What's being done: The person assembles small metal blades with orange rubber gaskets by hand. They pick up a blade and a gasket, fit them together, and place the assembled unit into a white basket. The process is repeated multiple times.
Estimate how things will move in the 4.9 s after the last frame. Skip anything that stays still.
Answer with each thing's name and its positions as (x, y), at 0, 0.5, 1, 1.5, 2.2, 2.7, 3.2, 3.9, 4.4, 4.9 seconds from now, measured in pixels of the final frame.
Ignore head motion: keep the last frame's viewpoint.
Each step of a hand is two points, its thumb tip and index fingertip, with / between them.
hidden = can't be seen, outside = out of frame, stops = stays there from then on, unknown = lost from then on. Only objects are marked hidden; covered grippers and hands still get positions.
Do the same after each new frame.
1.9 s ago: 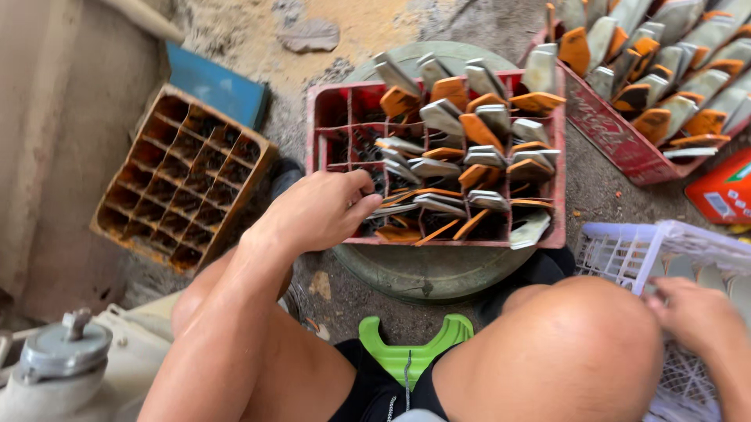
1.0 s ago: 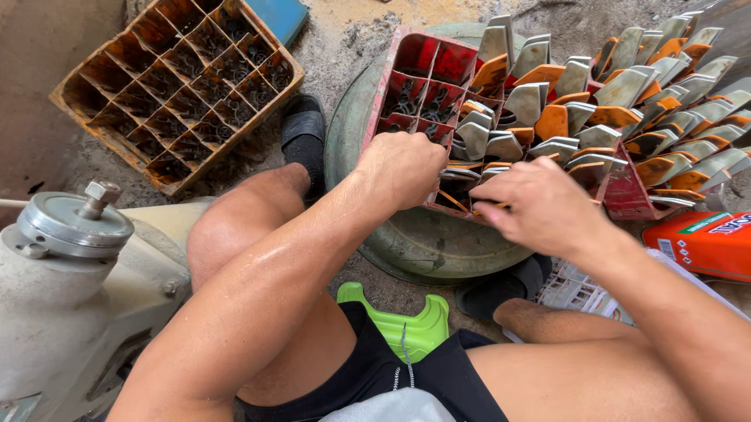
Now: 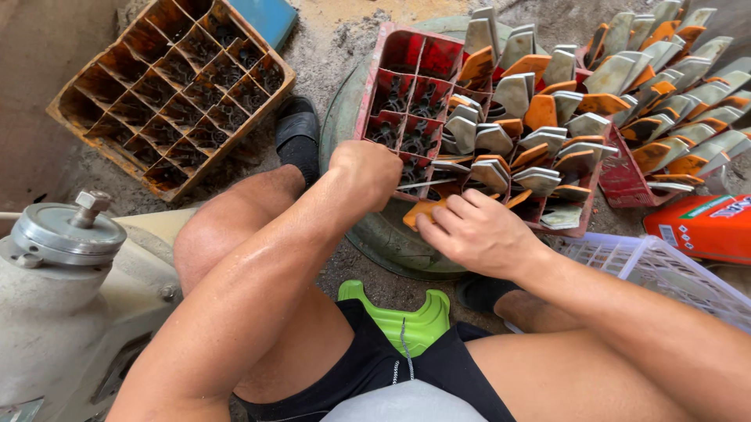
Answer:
gray notched blade: (422, 184) (423, 95) (540, 117) (591, 95) (604, 113) (606, 115) (602, 119) (620, 116) (631, 111) (624, 113)
orange rubber gasket: (426, 212) (451, 141) (579, 110) (656, 112) (618, 118) (619, 117) (615, 121) (634, 120) (645, 117) (637, 117)
left hand: (378, 193)/(384, 185) (398, 101)/(370, 114) (527, 107)/(517, 109) (585, 125)/(573, 97) (593, 138)/(601, 94) (595, 140)/(600, 97) (595, 141)/(598, 100) (593, 153)/(589, 133) (603, 153)/(592, 158) (599, 150)/(592, 145)
right hand: (442, 235)/(427, 217) (468, 142)/(451, 112) (518, 134)/(549, 68) (711, 62)/(674, 13) (666, 74)/(639, 38) (669, 72)/(640, 33) (661, 71)/(628, 43) (710, 60)/(666, 62) (733, 67)/(696, 16) (656, 93)/(637, 60)

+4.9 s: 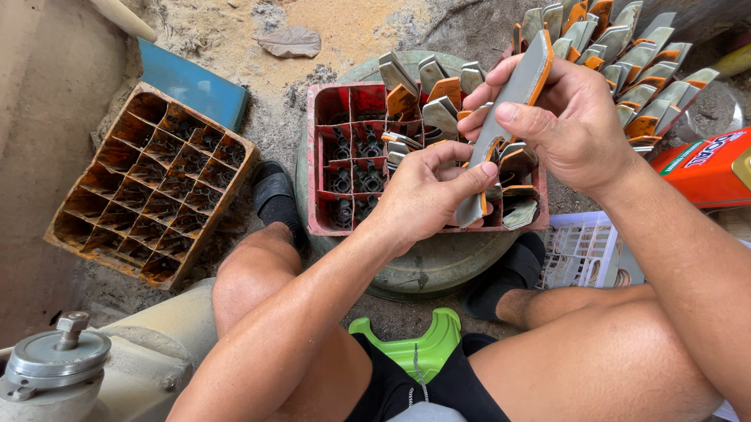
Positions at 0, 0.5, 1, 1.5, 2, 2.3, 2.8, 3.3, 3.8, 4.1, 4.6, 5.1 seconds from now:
gray notched blade: (502, 129) (497, 168) (503, 142) (285, 97) (288, 111) (342, 103) (425, 109) (466, 129) (466, 132) (465, 131) (461, 131) (457, 141)
orange rubber gasket: (513, 131) (506, 168) (515, 147) (294, 99) (295, 110) (352, 106) (431, 109) (475, 129) (476, 132) (473, 131) (468, 132) (462, 141)
gray notched blade: hidden (398, 197) (398, 197) (393, 204) (373, 185) (459, 144) (482, 120) (488, 131) (486, 134) (483, 134) (477, 134) (474, 142)
left hand: (492, 168)/(492, 159) (478, 155)/(486, 207) (481, 133)/(490, 176) (269, 87)/(321, 81) (275, 90)/(299, 87) (340, 104)/(370, 99) (424, 133)/(434, 134) (457, 156)/(464, 156) (463, 151)/(469, 151) (461, 148)/(468, 149) (462, 150)/(467, 150) (458, 156)/(461, 161)
right hand: (507, 115)/(490, 84) (592, 23)/(526, 111) (565, 0)/(518, 97) (409, 216)/(399, 195) (388, 147)/(388, 136) (445, 113)/(461, 47) (494, 90)/(489, 42) (489, 98)/(471, 66) (486, 93)/(470, 68) (483, 94)/(465, 73) (475, 96)/(457, 79) (470, 101)/(456, 86)

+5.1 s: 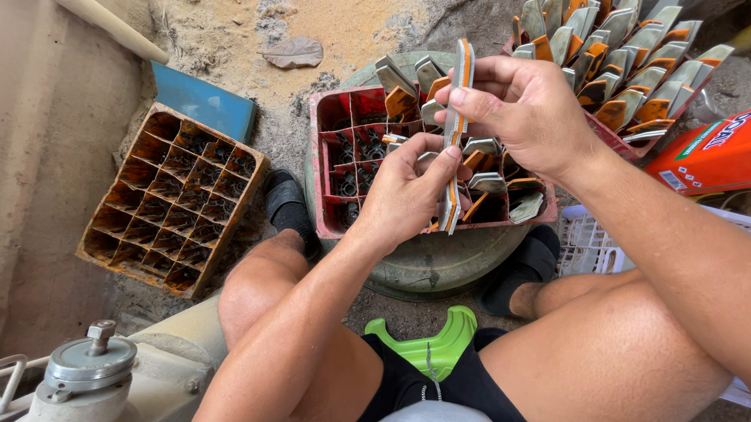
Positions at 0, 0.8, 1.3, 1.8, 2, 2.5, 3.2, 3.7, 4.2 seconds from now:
gray notched blade: (452, 135) (481, 169) (481, 150) (494, 135) (484, 116) (697, 155) (590, 276) (620, 264) (627, 261)
orange rubber gasket: (458, 135) (488, 170) (488, 150) (500, 136) (490, 117) (678, 164) hidden hidden hidden
gray notched blade: (464, 135) (494, 170) (494, 150) (506, 137) (496, 118) (669, 162) hidden hidden hidden
left hand: (454, 150)/(459, 155) (455, 157)/(491, 210) (460, 145)/(478, 196) (472, 129)/(480, 189) (456, 103)/(466, 166) (503, 194)/(499, 209) (389, 201)/(388, 205) (421, 217)/(408, 216) (429, 219)/(416, 212)
right hand: (460, 95)/(447, 81) outside/(508, 91) outside/(476, 48) (581, 10)/(493, 76) (559, 54)/(523, 55) (699, 189)/(726, 136) (585, 288)/(598, 290) (594, 280)/(595, 283) (586, 277)/(599, 279)

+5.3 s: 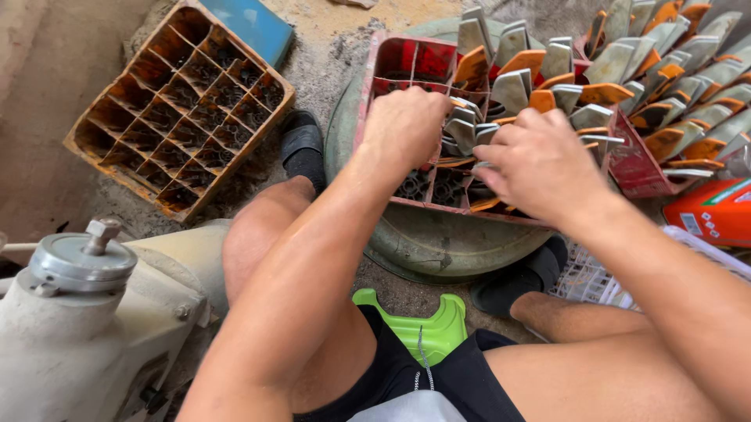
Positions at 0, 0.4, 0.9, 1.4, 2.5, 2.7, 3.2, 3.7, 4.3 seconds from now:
gray notched blade: (460, 136) (467, 135) (474, 73) (505, 122) (585, 75) (590, 81) (589, 80) (588, 83) (587, 86)
orange rubber gasket: (455, 163) (449, 166) (450, 156) (549, 97) (629, 77) (612, 87) (604, 84) (603, 85) (601, 90)
left hand: (428, 129)/(437, 120) (451, 127)/(454, 126) (453, 70)/(466, 55) (494, 72)/(460, 87) (578, 101)/(576, 69) (579, 103)/(578, 72) (580, 102)/(580, 71) (580, 102)/(576, 73) (584, 99)/(579, 82)
right hand: (479, 178)/(484, 158) (472, 169)/(466, 162) (482, 158)/(465, 146) (485, 143)/(522, 69) (680, 17)/outside (662, 29)/(611, 16) (654, 30)/(606, 9) (660, 28)/(609, 1) (642, 34)/(610, 10)

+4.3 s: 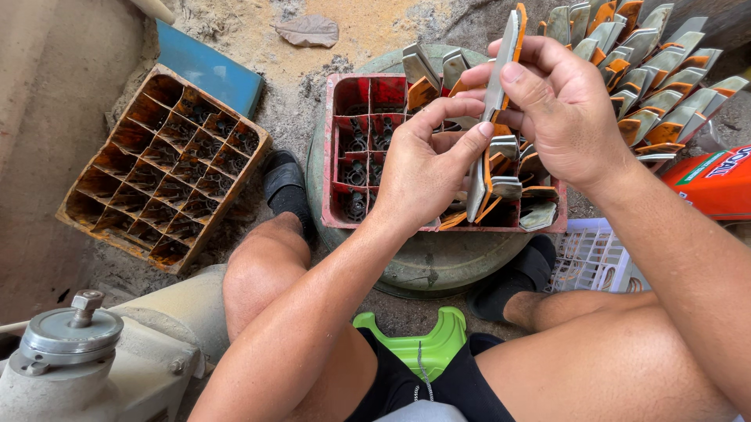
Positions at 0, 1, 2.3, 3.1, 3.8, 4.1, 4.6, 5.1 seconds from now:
gray notched blade: (490, 115) (501, 110) (504, 122) (514, 125) (518, 133) (513, 153) (503, 137) (494, 141)
orange rubber gasket: (501, 117) (512, 112) (513, 122) (529, 128) (541, 140) (524, 155) (521, 143) (511, 142)
left hand: (489, 127)/(486, 110) (494, 154)/(470, 136) (488, 147)/(490, 154) (498, 157)/(496, 144) (482, 127)/(514, 162) (509, 147)/(509, 202) (526, 153)/(510, 204) (501, 140)/(533, 185)
right hand: (517, 67)/(495, 47) (531, 67)/(509, 47) (498, 135)/(542, 22) (536, 99)/(508, 70) (570, 102)/(518, 71) outside/(532, 100) outside/(527, 92) (545, 16)/(533, 47)

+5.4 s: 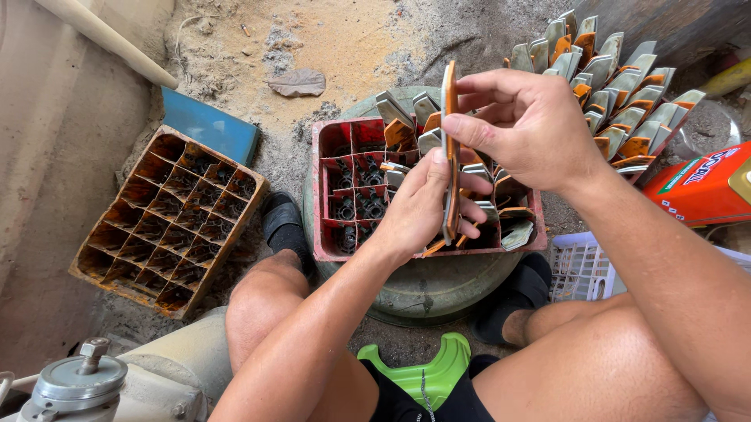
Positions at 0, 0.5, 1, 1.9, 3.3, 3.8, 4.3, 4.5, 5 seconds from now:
gray notched blade: (446, 155) (467, 151) (462, 159) (457, 151) (467, 152) (477, 147) (473, 137) stops
orange rubber gasket: (453, 155) (478, 154) (478, 159) (472, 153) (479, 154) (492, 151) (488, 141) stops
left hand: (441, 151)/(473, 158) (463, 175)/(468, 150) (461, 166)/(462, 151) (459, 162)/(450, 144) (469, 165)/(450, 140) (477, 173)/(469, 142) (485, 184)/(473, 158) (486, 184)/(477, 166) (477, 174)/(478, 159)
right hand: (455, 123)/(455, 83) (486, 130)/(469, 92) (489, 123)/(474, 93) (481, 118)/(471, 93) (483, 129)/(463, 97) (496, 132)/(481, 88) (497, 108)/(478, 79) (504, 98)/(477, 76) (493, 107)/(468, 84)

